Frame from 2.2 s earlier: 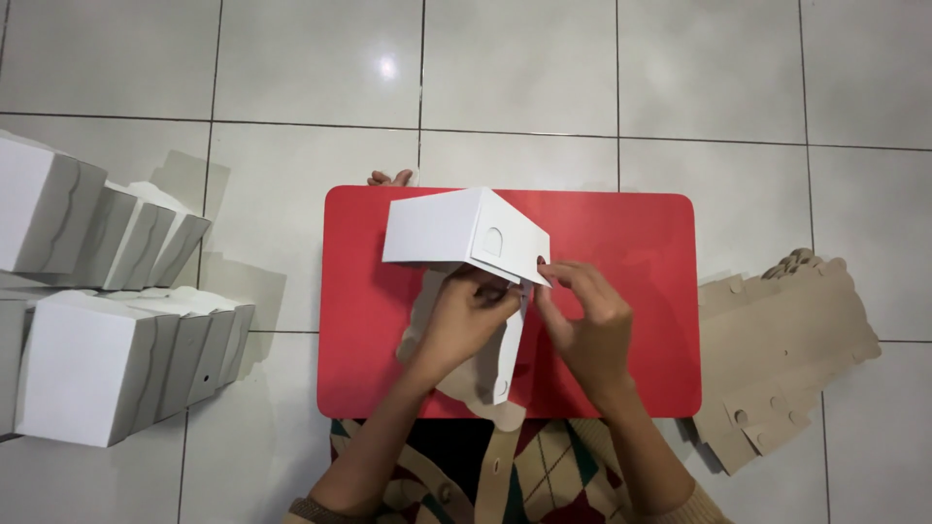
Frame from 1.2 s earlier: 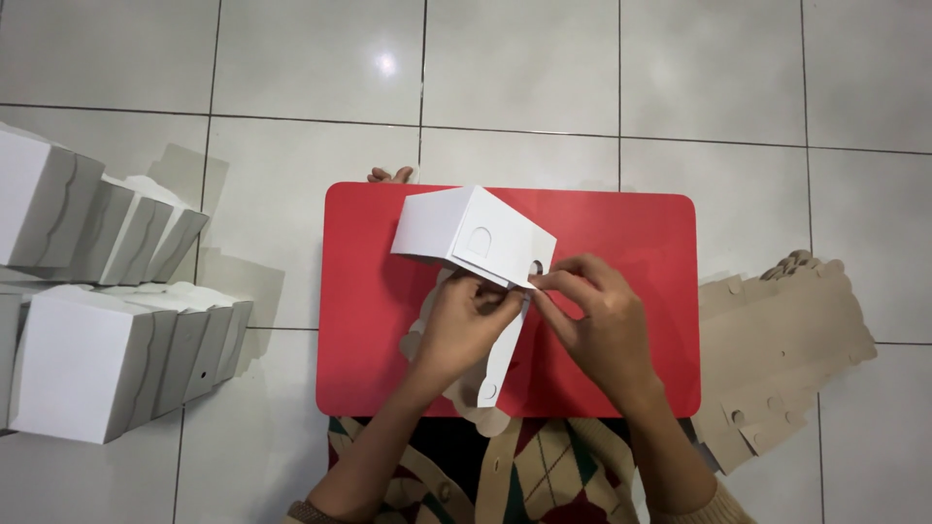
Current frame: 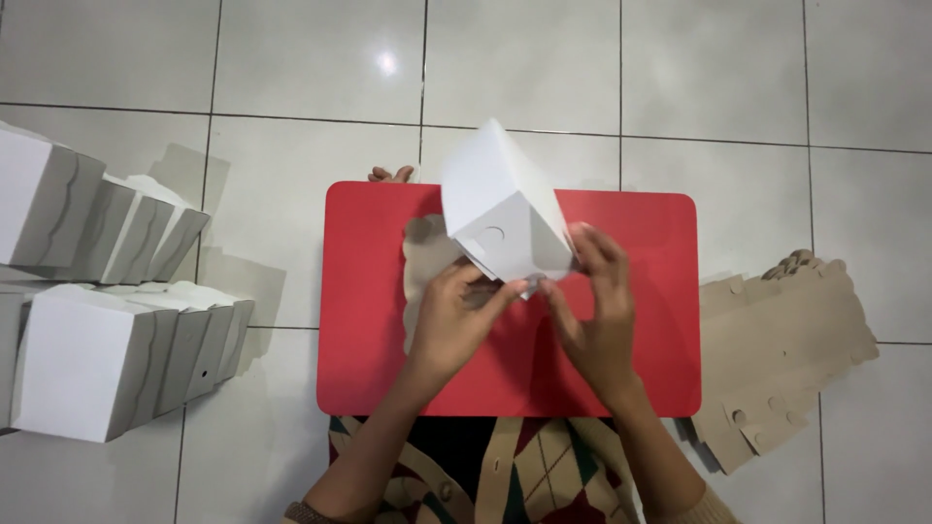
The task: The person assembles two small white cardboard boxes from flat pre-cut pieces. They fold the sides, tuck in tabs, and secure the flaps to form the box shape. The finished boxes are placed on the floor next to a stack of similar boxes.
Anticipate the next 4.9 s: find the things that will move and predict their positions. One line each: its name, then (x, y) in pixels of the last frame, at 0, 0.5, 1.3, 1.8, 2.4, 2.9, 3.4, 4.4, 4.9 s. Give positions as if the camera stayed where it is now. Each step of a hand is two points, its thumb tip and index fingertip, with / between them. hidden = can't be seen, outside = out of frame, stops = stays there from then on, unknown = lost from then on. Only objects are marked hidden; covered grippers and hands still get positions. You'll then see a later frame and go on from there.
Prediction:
small white cardboard box: (492, 226) (478, 243) (490, 237) (532, 254) (534, 256) (573, 302) (562, 312) (563, 308) (552, 301)
left hand: (533, 287)/(515, 275) (527, 301)/(509, 303) (527, 289)/(513, 271) (526, 234)/(516, 200) (539, 335)/(551, 324) (591, 378)/(598, 335) (571, 359)/(548, 313) (537, 378)/(567, 319) (544, 353)/(582, 290)
right hand: (544, 276)/(575, 234) (541, 277)/(560, 240) (579, 287)/(599, 246) (512, 345)/(557, 312) (653, 274)/(637, 268) (587, 298)/(585, 264) (599, 327)/(566, 306) (570, 335)/(583, 332) (584, 331)/(595, 332)

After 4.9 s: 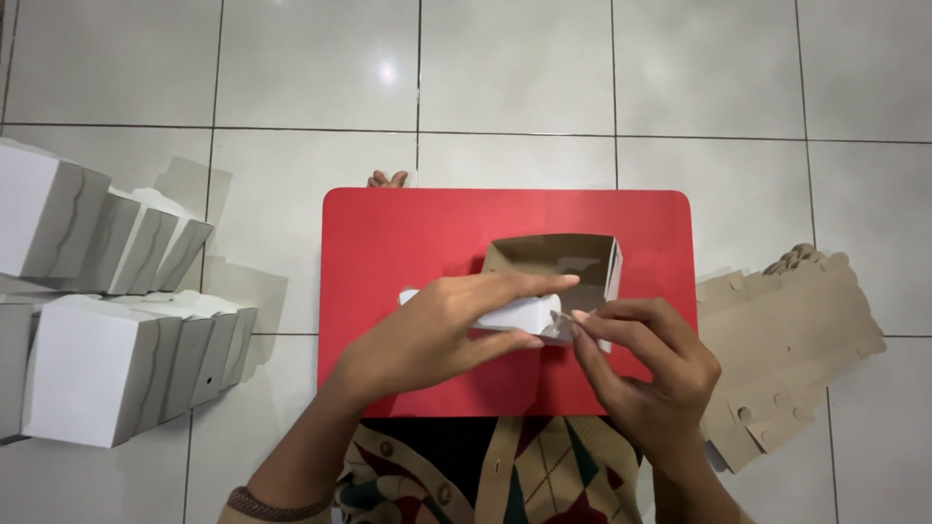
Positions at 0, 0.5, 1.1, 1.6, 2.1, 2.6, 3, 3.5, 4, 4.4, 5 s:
small white cardboard box: (542, 294) (537, 292) (521, 325) (535, 302) (478, 234) (464, 246) (465, 243) (464, 243) (454, 252) (459, 245) (497, 266)
left hand: (535, 344)/(569, 281) (540, 363)/(567, 275) (545, 377)/(561, 259) (497, 354)/(506, 321) (531, 315)/(513, 252) (517, 289)/(513, 279) (522, 291)/(519, 278) (520, 290)/(520, 280) (520, 293)/(520, 280) (516, 305)/(527, 284) (460, 270)/(421, 228)
right hand: (575, 322)/(585, 323) (560, 326)/(569, 319) (570, 332)/(572, 299) (614, 210)/(598, 184) (539, 310)/(552, 302) (543, 299)/(552, 294) (533, 298)/(542, 298) (535, 297)/(539, 297) (529, 294)/(534, 294) (521, 292)/(537, 292) (579, 254)/(581, 201)

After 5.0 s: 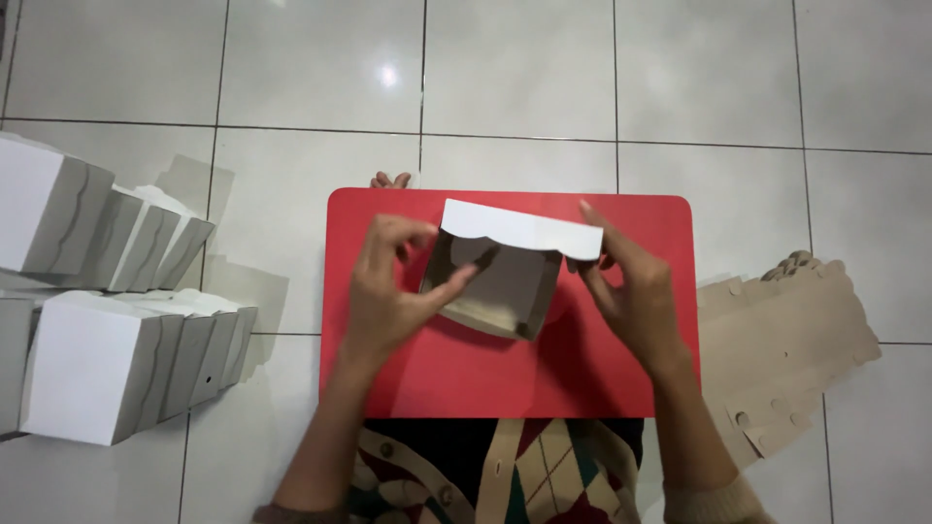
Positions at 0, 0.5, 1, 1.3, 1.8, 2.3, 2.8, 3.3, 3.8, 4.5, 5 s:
left hand: (467, 269)/(429, 227) (421, 251)/(442, 207) (423, 290)/(450, 279) (441, 330)/(453, 277) (455, 332)/(452, 278) (450, 335)/(451, 286) (489, 331)/(458, 277) (518, 330)/(521, 254) (522, 324)/(542, 251) (519, 316)/(552, 253) (537, 324)/(552, 252)
right hand: (583, 256)/(588, 204) (588, 233)/(572, 173) (586, 294)/(555, 272) (562, 328)/(570, 262) (561, 313)/(568, 300) (561, 311)/(569, 306) (557, 312)/(565, 306) (553, 315)/(557, 313) (555, 312)/(561, 306) (555, 300)/(559, 294) (596, 290)/(609, 261)

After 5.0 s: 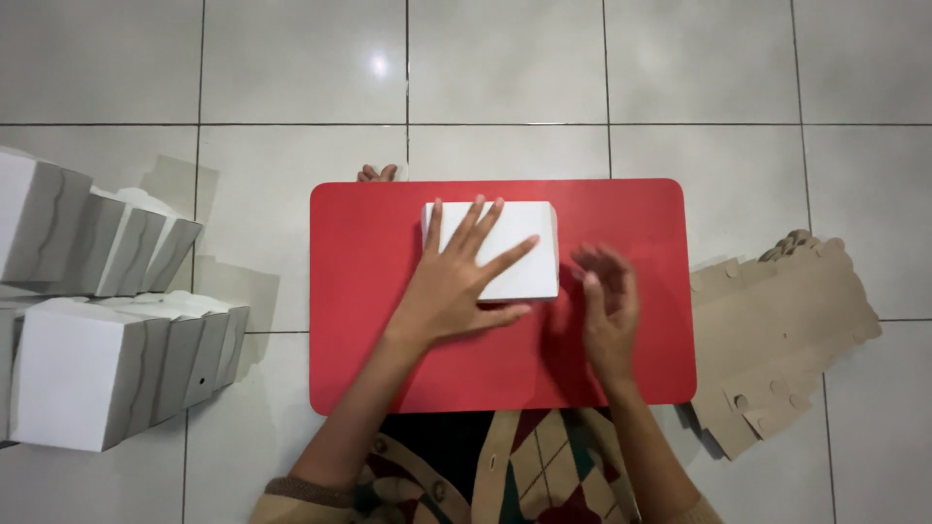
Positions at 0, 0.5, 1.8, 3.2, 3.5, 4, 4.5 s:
small white cardboard box: (491, 250) (487, 251) (485, 246) (482, 240) (482, 231) (489, 245) (494, 241)
left hand: (528, 315)/(540, 241) (465, 260)/(427, 207) (492, 299)/(517, 258) (405, 280)/(428, 231) (399, 223)/(416, 183) (413, 273)/(434, 256) (506, 316)/(487, 245)
right hand: (587, 278)/(600, 247) (542, 261)/(553, 220) (545, 290)/(545, 282) (548, 274)/(548, 236) (556, 228)/(556, 190) (571, 269)/(557, 246) (564, 276)/(576, 252)

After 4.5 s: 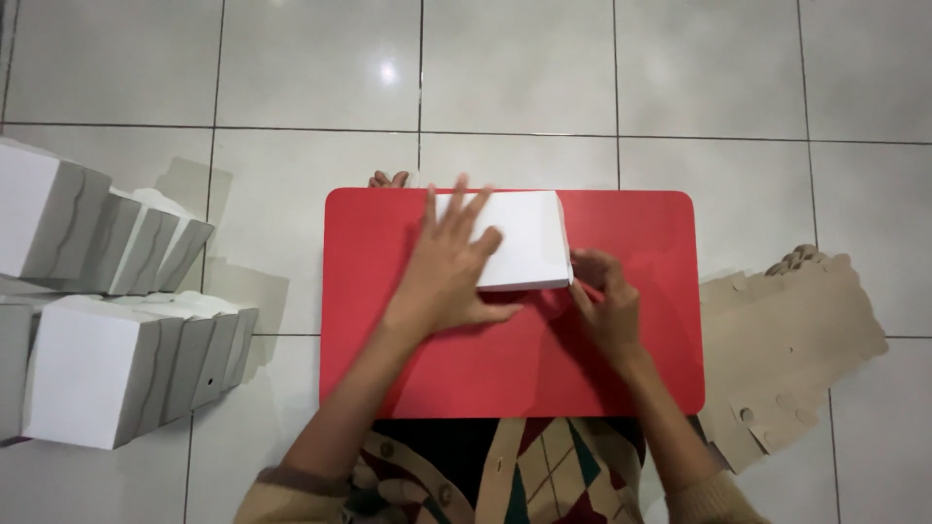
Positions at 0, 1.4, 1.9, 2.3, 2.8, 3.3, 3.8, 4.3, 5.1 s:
small white cardboard box: (502, 240) (499, 253) (495, 250) (496, 258) (507, 275) (517, 278) (507, 235) (408, 166) (368, 200)
left hand: (513, 313)/(497, 242) (497, 307)/(550, 255) (496, 308)/(549, 255) (530, 324)/(556, 258) (466, 264)/(443, 226) (460, 271)/(452, 235) (461, 268)/(450, 239) (431, 227)/(364, 195) (433, 254)/(391, 213)
right hand: (570, 277)/(582, 253) (555, 294)/(555, 288) (563, 296)/(572, 287) (551, 277)/(559, 250) (558, 296)/(568, 237) (568, 272)/(586, 247) (578, 259)/(577, 243) (473, 158)/(465, 135) (426, 199)/(406, 160)

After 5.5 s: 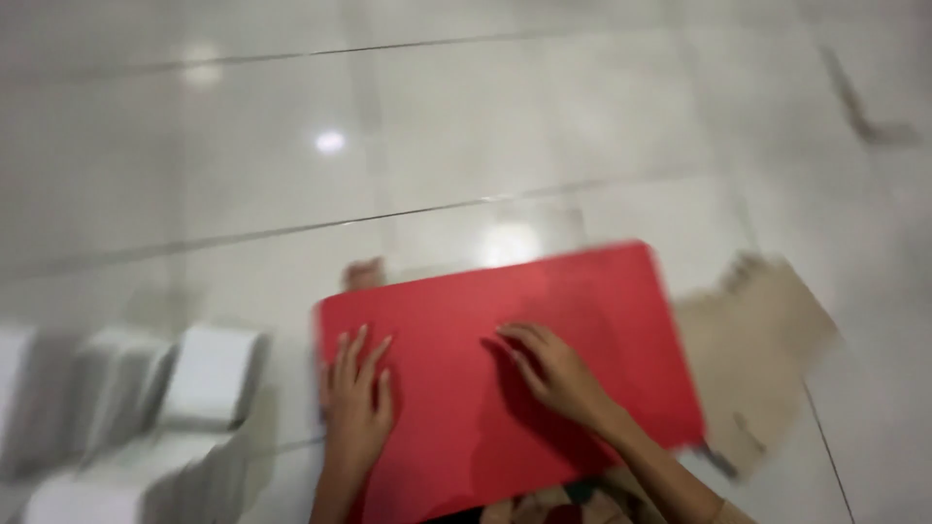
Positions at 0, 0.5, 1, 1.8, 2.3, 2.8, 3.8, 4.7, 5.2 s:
flat brown and white pre-cut cardboard sheet: (750, 357) (750, 357) (502, 213) (557, 232) (568, 294) (604, 336) (611, 341) (615, 315) (615, 327)
left hand: (385, 375)/(388, 340) (341, 365)/(334, 365) (468, 306)/(495, 267) (520, 301)/(518, 310) (588, 400)/(617, 385) (514, 457)/(540, 441) (564, 437)/(566, 380) (608, 308)/(659, 268) (604, 360)/(613, 316)
right hand: (515, 353)/(501, 332) (499, 278)/(484, 256) (506, 334)/(495, 285) (554, 321)/(539, 310) (656, 394)/(641, 368) (628, 488)/(618, 450) (650, 406)/(663, 374) (669, 387)/(701, 361) (597, 374)/(607, 333)

